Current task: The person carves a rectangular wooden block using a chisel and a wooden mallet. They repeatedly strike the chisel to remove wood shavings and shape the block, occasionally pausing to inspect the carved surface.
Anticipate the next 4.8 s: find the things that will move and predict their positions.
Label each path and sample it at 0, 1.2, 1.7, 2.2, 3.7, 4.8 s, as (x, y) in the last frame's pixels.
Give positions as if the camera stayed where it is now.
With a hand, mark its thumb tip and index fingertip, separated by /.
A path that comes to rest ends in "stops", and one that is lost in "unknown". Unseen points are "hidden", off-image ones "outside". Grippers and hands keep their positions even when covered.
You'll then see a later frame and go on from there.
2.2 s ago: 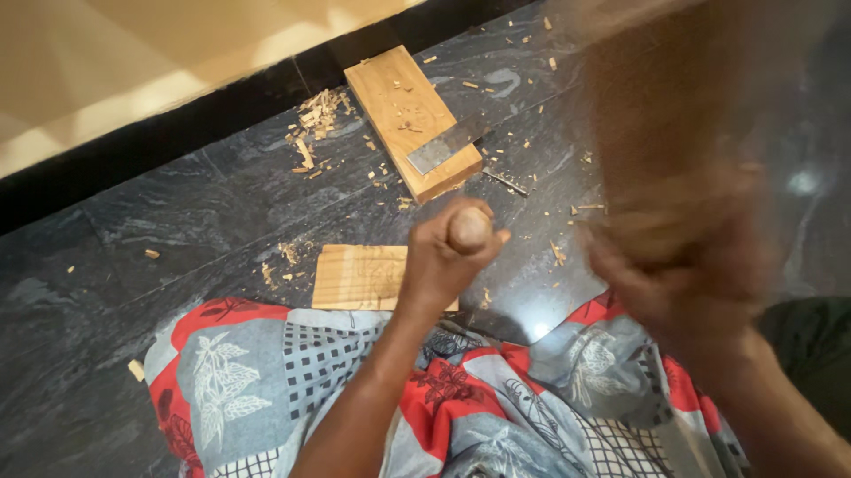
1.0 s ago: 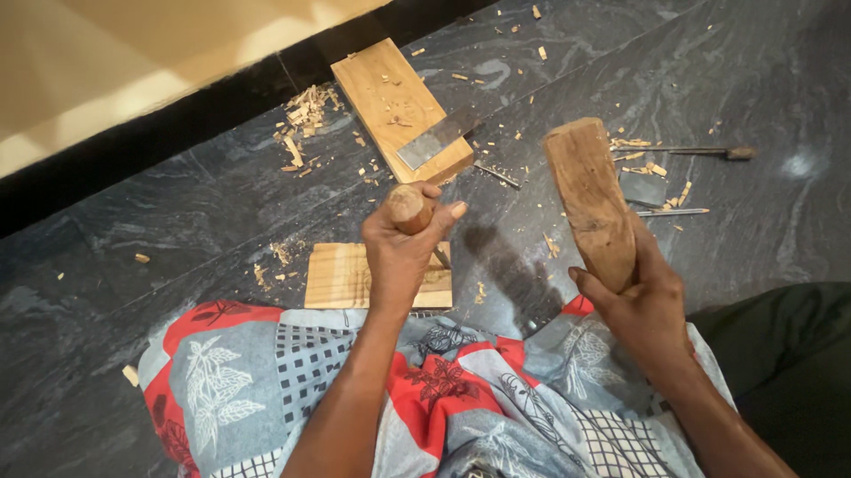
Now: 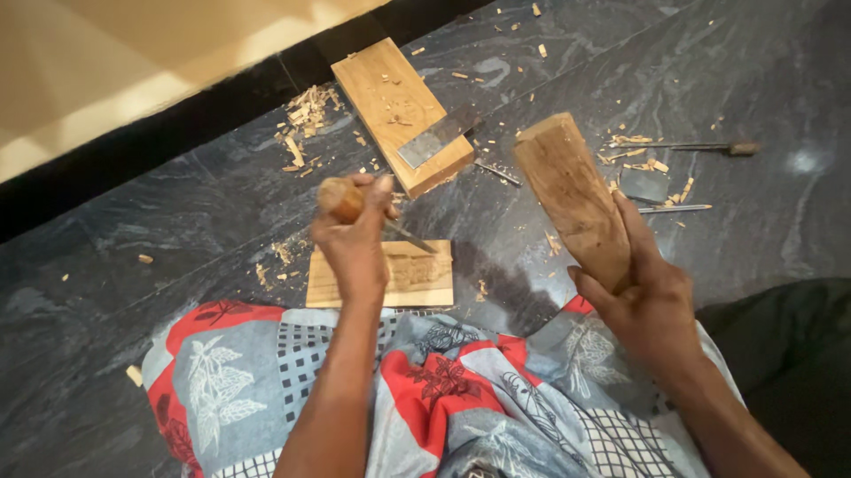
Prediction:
wooden mallet: (576, 203) (484, 145) (546, 213) (591, 184) (489, 213) (534, 265)
wooden-handled chisel: (374, 218) (433, 225) (366, 231) (391, 225) (441, 237) (567, 251)
left hand: (386, 181)/(373, 179) (474, 216)/(454, 213) (367, 189)/(350, 189) (410, 205)/(406, 186) (477, 232)/(467, 210) (453, 286)/(439, 198)
right hand: (574, 273)/(622, 189) (551, 223)/(563, 102) (553, 274)/(597, 190) (575, 262)/(637, 178) (554, 272)/(544, 183) (550, 268)/(538, 261)

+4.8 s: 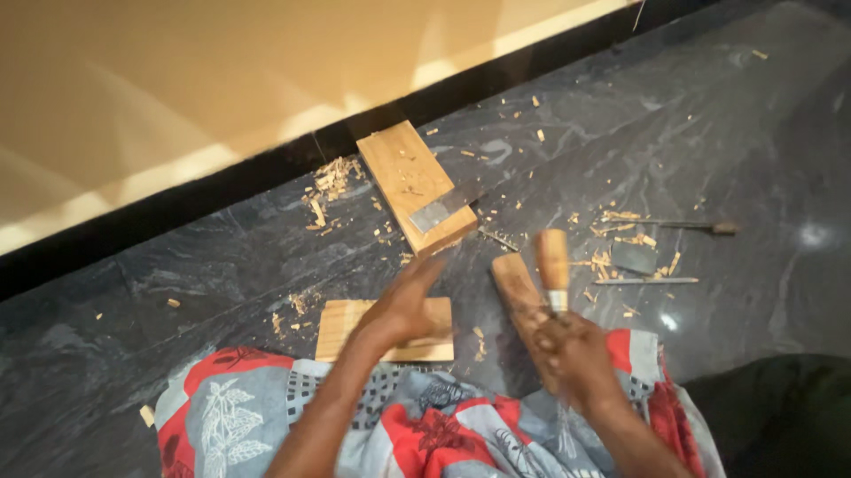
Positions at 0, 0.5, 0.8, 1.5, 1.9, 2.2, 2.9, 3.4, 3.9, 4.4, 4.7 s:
wooden-handled chisel: (558, 305) (569, 307) (574, 303) (581, 290) (569, 294) (579, 297) (633, 301) (583, 240) (537, 256) (663, 231) (652, 267)
carved wooden block: (386, 331) (380, 319) (386, 291) (531, 329) (524, 339) (528, 345) (540, 338) (524, 349) (510, 352) (469, 339) (461, 333)
left hand: (455, 334)/(444, 255) (393, 357)/(389, 284) (394, 318)/(404, 291) (531, 330)/(520, 298) (511, 305)/(465, 229) (476, 269)/(468, 225) (460, 263)/(480, 232) (523, 324)/(504, 284) (506, 307)/(501, 298) (457, 282)/(462, 280) (445, 284)/(454, 279)
right hand: (543, 321)/(533, 314) (551, 322)/(543, 319) (556, 312)/(546, 313) (557, 324)/(551, 310) (551, 349)/(534, 310) (554, 358)/(540, 309) (568, 354)/(579, 310) (538, 293)/(555, 263) (535, 258)/(561, 241) (636, 244)/(657, 254) (666, 261)/(635, 237)

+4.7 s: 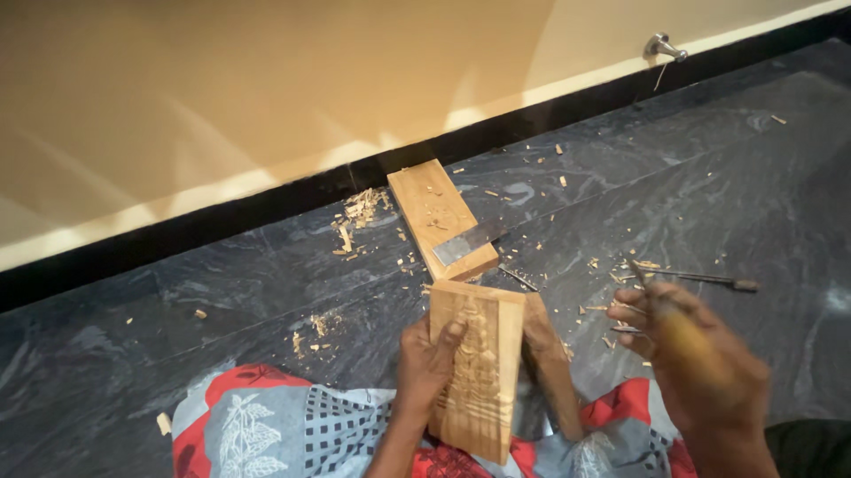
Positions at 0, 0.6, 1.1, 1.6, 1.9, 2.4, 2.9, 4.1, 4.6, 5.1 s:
wooden-handled chisel: (665, 321) (603, 360) (521, 364) (533, 360) (555, 365) (553, 367) (539, 367) (417, 355) (422, 375) (436, 333)
carved wooden block: (475, 370) (440, 353) (436, 358) (437, 358) (420, 352) (409, 352) (411, 355) (407, 363) (410, 368) (412, 369)
left hand: (461, 321)/(469, 316) (443, 285)/(431, 320) (444, 300)/(424, 320) (475, 377)/(429, 309) (456, 389)/(436, 306) (432, 401)/(420, 319) (430, 394)/(418, 318) (430, 465)/(415, 430) (421, 432)/(414, 422) (393, 419)/(388, 402)
right hand: (678, 316)/(648, 290) (593, 365)/(583, 361) (524, 391)/(530, 353) (536, 388)/(542, 345) (556, 392)/(564, 350) (554, 393)/(560, 352) (535, 392)/(546, 352) (408, 389)/(418, 345) (416, 383)/(410, 339) (425, 344)/(415, 320)

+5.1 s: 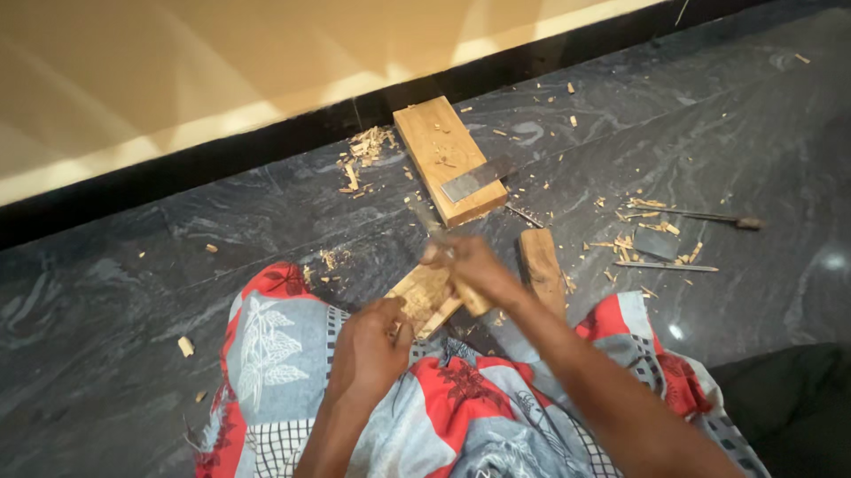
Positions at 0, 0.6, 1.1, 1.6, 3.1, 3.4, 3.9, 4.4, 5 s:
wooden mallet: (544, 285) (544, 285) (541, 292) (547, 285) (599, 211) (624, 200) (623, 187) (507, 157) (632, 190)
wooden-handled chisel: (448, 255) (433, 183) (412, 192) (423, 200) (417, 190) (430, 198) (444, 198) (450, 195) (431, 197)
left hand: (410, 320)/(405, 307) (448, 170)/(447, 159) (433, 168)/(427, 167) (443, 180)/(438, 175) (440, 167)/(434, 162) (453, 180)/(449, 178) (469, 184)/(463, 181) (474, 182)/(470, 182) (453, 172)/(447, 172)
right hand: (437, 264)/(428, 244) (489, 196)/(473, 217) (531, 311)/(567, 271) (537, 292)/(536, 290) (569, 257)/(603, 232) (581, 249)/(615, 229) (579, 239)/(618, 207) (548, 203)/(546, 134) (590, 244)/(625, 221)

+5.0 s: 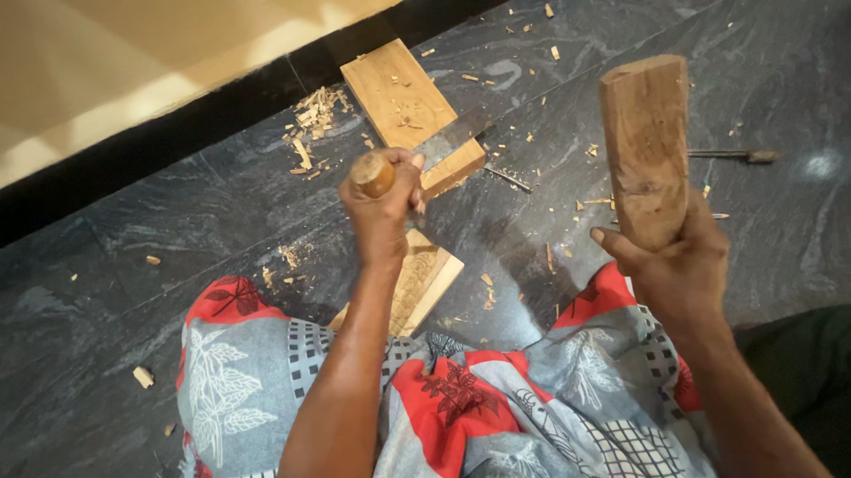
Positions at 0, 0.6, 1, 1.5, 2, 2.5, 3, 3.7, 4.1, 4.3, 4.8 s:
wooden mallet: (648, 154) (618, 163) (605, 168) (603, 169) (484, 101) (417, 157) (439, 124) (599, 209) (591, 208) (597, 204) (680, 67)
wooden-handled chisel: (394, 195) (401, 194) (402, 194) (402, 194) (411, 194) (389, 206) (409, 204) (396, 170) (412, 197) (417, 196) (420, 209)
left hand: (418, 159)/(411, 160) (429, 164)/(425, 164) (429, 172)/(431, 164) (428, 173)/(430, 166) (433, 177)/(439, 168) (416, 187)/(411, 182) (441, 195)/(439, 185) (425, 159)/(406, 135) (435, 163)/(420, 147) (444, 167)/(430, 155) (447, 187)/(436, 173)
right hand: (600, 234)/(643, 199) (581, 241)/(621, 194) (571, 246)/(616, 197) (571, 247)/(615, 198) (513, 192)/(535, 80) (495, 200)/(460, 103) (513, 181)/(495, 63) (583, 275)/(626, 210) (580, 275)/(628, 207) (580, 275)/(620, 206) (574, 163)/(676, 70)

